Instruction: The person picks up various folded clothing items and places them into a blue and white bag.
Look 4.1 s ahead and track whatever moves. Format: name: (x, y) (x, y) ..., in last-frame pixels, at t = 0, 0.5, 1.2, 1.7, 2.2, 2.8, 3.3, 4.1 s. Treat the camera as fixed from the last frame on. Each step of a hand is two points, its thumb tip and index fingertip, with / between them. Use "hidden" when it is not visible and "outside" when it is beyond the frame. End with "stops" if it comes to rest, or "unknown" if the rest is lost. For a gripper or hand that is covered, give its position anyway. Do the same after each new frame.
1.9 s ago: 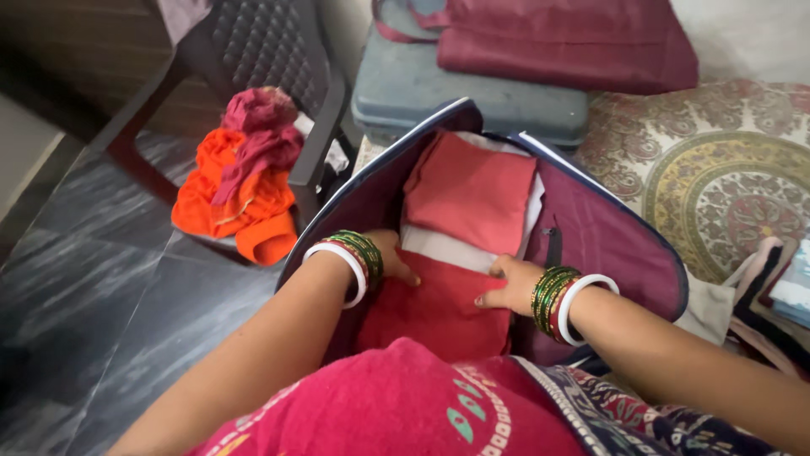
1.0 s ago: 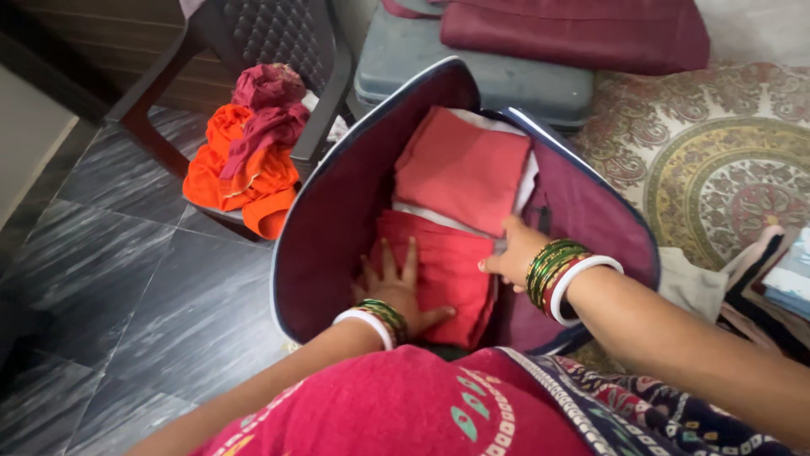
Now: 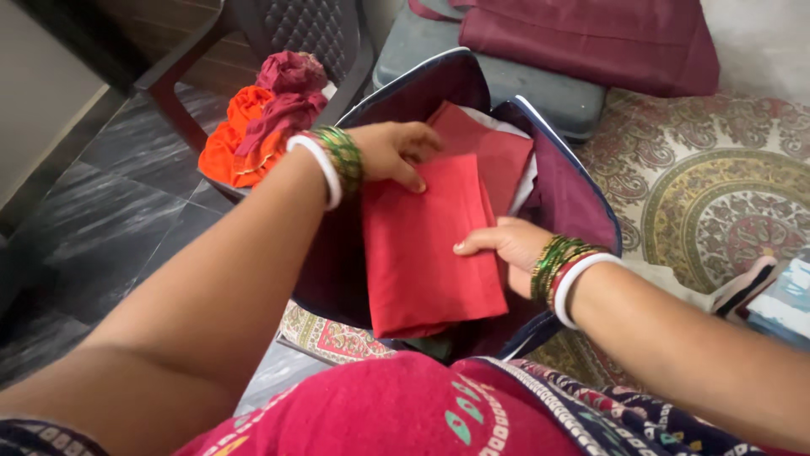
red folded cloth: (428, 246) (438, 284) stops
salmon pink folded cloth: (487, 146) (487, 146) (477, 175) (488, 179) (473, 157) (465, 197) (448, 161) (518, 160)
white garment with blue and grey lettering: (787, 301) (787, 301) (787, 301) (787, 301) (787, 301) (787, 301) (787, 301) outside
left hand: (421, 192)/(451, 153) (412, 252)/(398, 247) (444, 177)/(421, 167) (474, 204)/(489, 195) (455, 112)/(476, 92) (469, 156)/(492, 151) (493, 233)/(496, 182) (627, 136)/(609, 156)
right hand: (460, 245)/(443, 231) (457, 283)/(444, 265) (511, 217)/(530, 224) (531, 185)/(534, 126) (500, 163)/(493, 153) (499, 211)/(508, 196) (497, 203)/(495, 202) (795, 352)/outside

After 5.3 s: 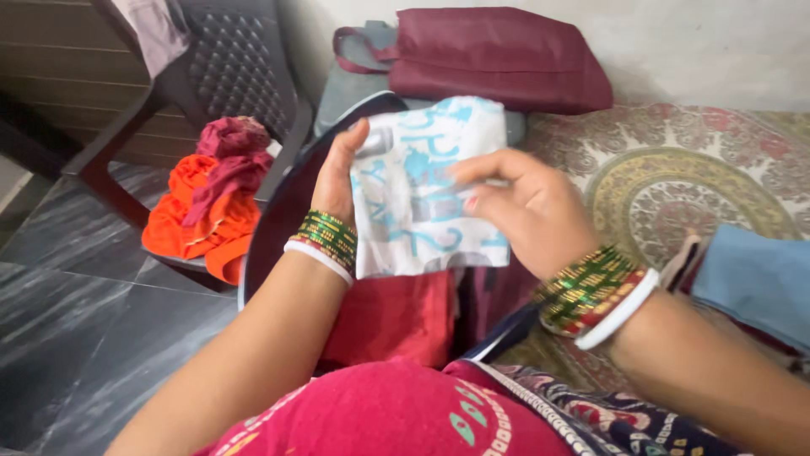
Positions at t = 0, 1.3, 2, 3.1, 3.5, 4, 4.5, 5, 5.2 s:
white garment with blue and grey lettering: (428, 187) (412, 205) (428, 191) (437, 175) stops
light blue folded cloth: (757, 279) (757, 279) (757, 279) (748, 262) (749, 244) (747, 263) (760, 254) (753, 263) (775, 250)
left hand: (359, 117)/(420, 130) (383, 160)/(402, 129) (452, 188)/(442, 175) (699, 240)/(684, 236) (671, 244)/(664, 250) (653, 250)/(647, 255) (647, 257)/(643, 263) (657, 255)/(657, 262) (662, 227)/(661, 243)
right hand: (469, 209)/(448, 185) (447, 254)/(459, 222) (563, 220)/(545, 203) (722, 302)/(717, 287) (749, 272)/(751, 267) (714, 292)/(730, 280) (680, 275)/(692, 258) (749, 284)/(760, 280) outside/(794, 235)

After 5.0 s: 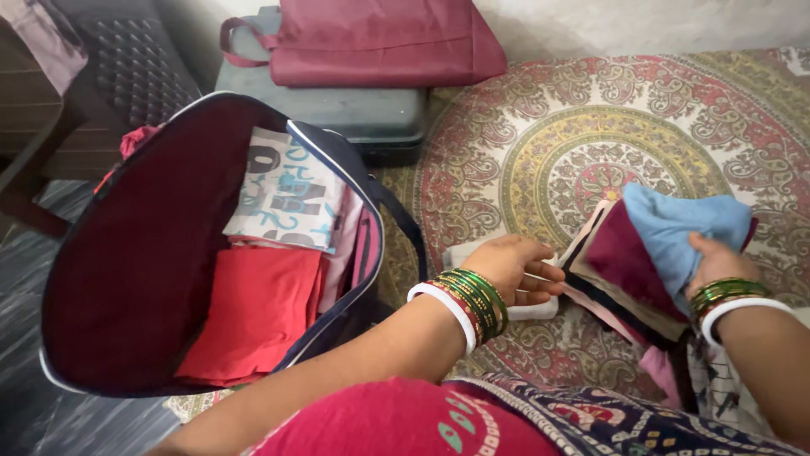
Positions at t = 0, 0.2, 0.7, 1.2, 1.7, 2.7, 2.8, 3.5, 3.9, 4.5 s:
light blue folded cloth: (683, 231) (686, 221) (405, 194) (197, 314) (251, 337) (296, 335) stops
maroon folded cloth: (626, 256) (626, 256) (626, 256) (626, 256) (626, 256) (674, 235) (673, 235) (650, 239) (646, 239) (653, 229)
left hand: (543, 247)/(550, 251) (537, 219)/(547, 233) (369, 179)/(405, 156) (256, 257)/(277, 234) (310, 291)/(335, 255) (396, 183)/(374, 183) (426, 181)/(402, 180) (552, 288)/(533, 262) (551, 292)/(536, 265) (539, 317)/(527, 290)
right hand: (687, 250)/(702, 244) (732, 191)/(719, 198) (529, 76)/(494, 84) (278, 319)/(284, 313) (325, 347)/(353, 358) (681, 290)/(681, 280) (676, 294)/(673, 275) (634, 302)/(644, 264) (646, 271)/(653, 248) (657, 270)/(652, 251)

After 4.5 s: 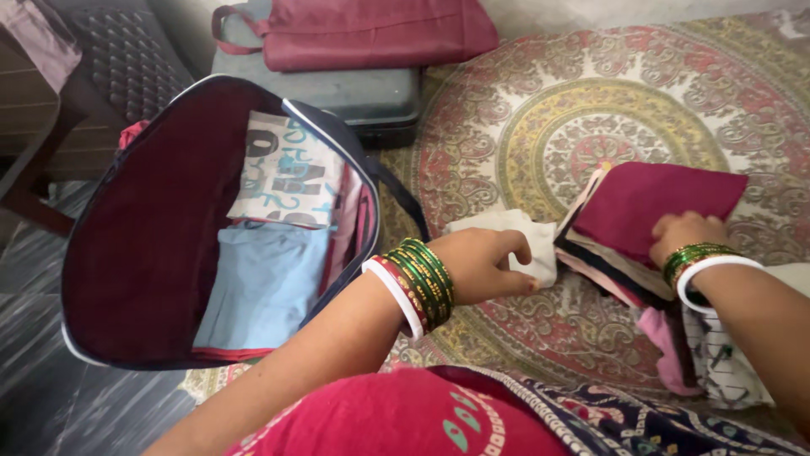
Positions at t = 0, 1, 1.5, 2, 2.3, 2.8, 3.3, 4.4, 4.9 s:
maroon folded cloth: (658, 206) (648, 189) (401, 185) (261, 277) (262, 287) (266, 285) (253, 298) stops
beige folded cloth: (614, 260) (614, 260) (614, 260) (614, 260) (614, 260) (614, 260) (678, 233) (689, 228) (571, 121)
left hand: (532, 287)/(522, 262) (557, 222)/(535, 220) (372, 153)/(407, 116) (270, 259)/(273, 228) (264, 283)/(261, 233) (332, 301)/(294, 229) (355, 117)/(346, 119) (558, 225)/(556, 226) (473, 126)/(486, 120)
right hand: (662, 250)/(658, 231) (687, 178)/(676, 158) (534, 201)/(484, 153) (315, 279)/(328, 227) (337, 317)/(368, 271) (371, 212)/(389, 192) (663, 233)/(668, 231) (677, 242)/(686, 249) (680, 89)/(633, 76)

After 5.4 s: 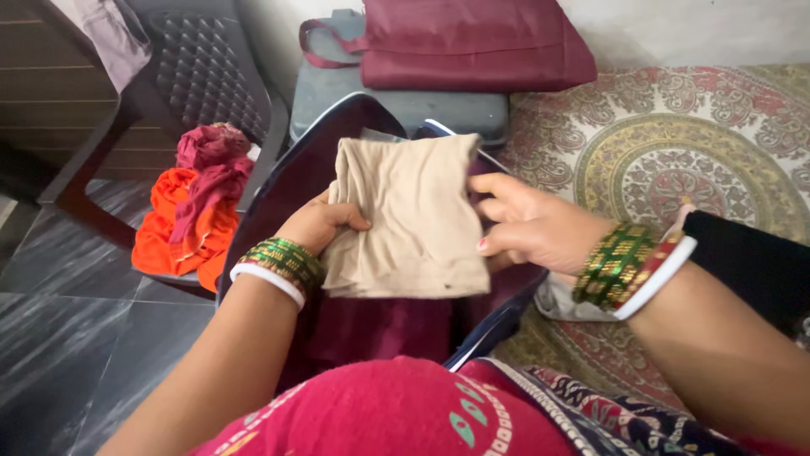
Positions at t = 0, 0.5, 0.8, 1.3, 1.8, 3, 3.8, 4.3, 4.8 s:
beige folded cloth: (408, 218) (407, 193) (412, 190) (400, 185) (400, 178) stops
black folded cloth: (753, 269) (753, 269) (753, 269) (753, 269) (712, 253) (704, 206) (411, 235) (399, 298) (412, 316)
left hand: (362, 221)/(377, 188) (376, 193)/(368, 179) (387, 181)/(362, 137) (413, 208)/(387, 169) (627, 162)/(620, 155) (666, 208)/(649, 221) (369, 225)/(378, 200) (354, 290)/(332, 223) (437, 268)/(407, 220)
right hand: (484, 238)/(456, 185) (469, 257)/(469, 200) (501, 241)/(494, 207) (598, 215)/(588, 210) (705, 299)/(705, 295) (733, 220)/(727, 209) (464, 238)/(463, 199) (455, 321)/(468, 275) (524, 225)/(516, 221)

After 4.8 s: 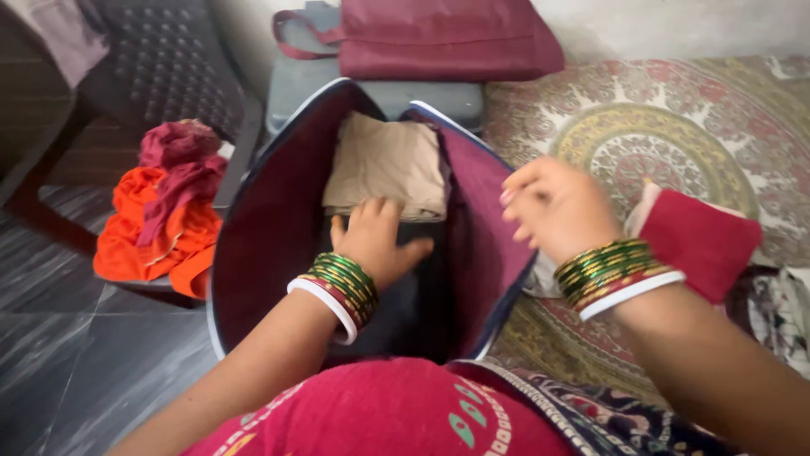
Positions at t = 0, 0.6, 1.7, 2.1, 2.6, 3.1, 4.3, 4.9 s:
black folded cloth: (405, 294) (370, 270) stops
bright pink-red folded cloth: (699, 241) (687, 221) (716, 170) (646, 176) (510, 191) (412, 212) (395, 184) (408, 169)
pale pink folded cloth: (642, 212) (642, 212) (642, 212) (642, 212) (642, 212) (642, 212) (642, 212) (666, 240)
left hand: (429, 247)/(399, 202) (699, 235)/(678, 217) (590, 156)/(577, 178) (567, 148)/(618, 154) (429, 153)/(485, 142) (375, 173)/(387, 157) (425, 216)/(437, 166) (583, 161)/(586, 158)
right hand: (512, 203)/(504, 201) (665, 263)/(664, 261) (727, 178)/(707, 144) (715, 181)/(653, 137) (572, 147)/(573, 127) (447, 214)/(458, 152) (506, 193)/(516, 145) (634, 282)/(638, 274)

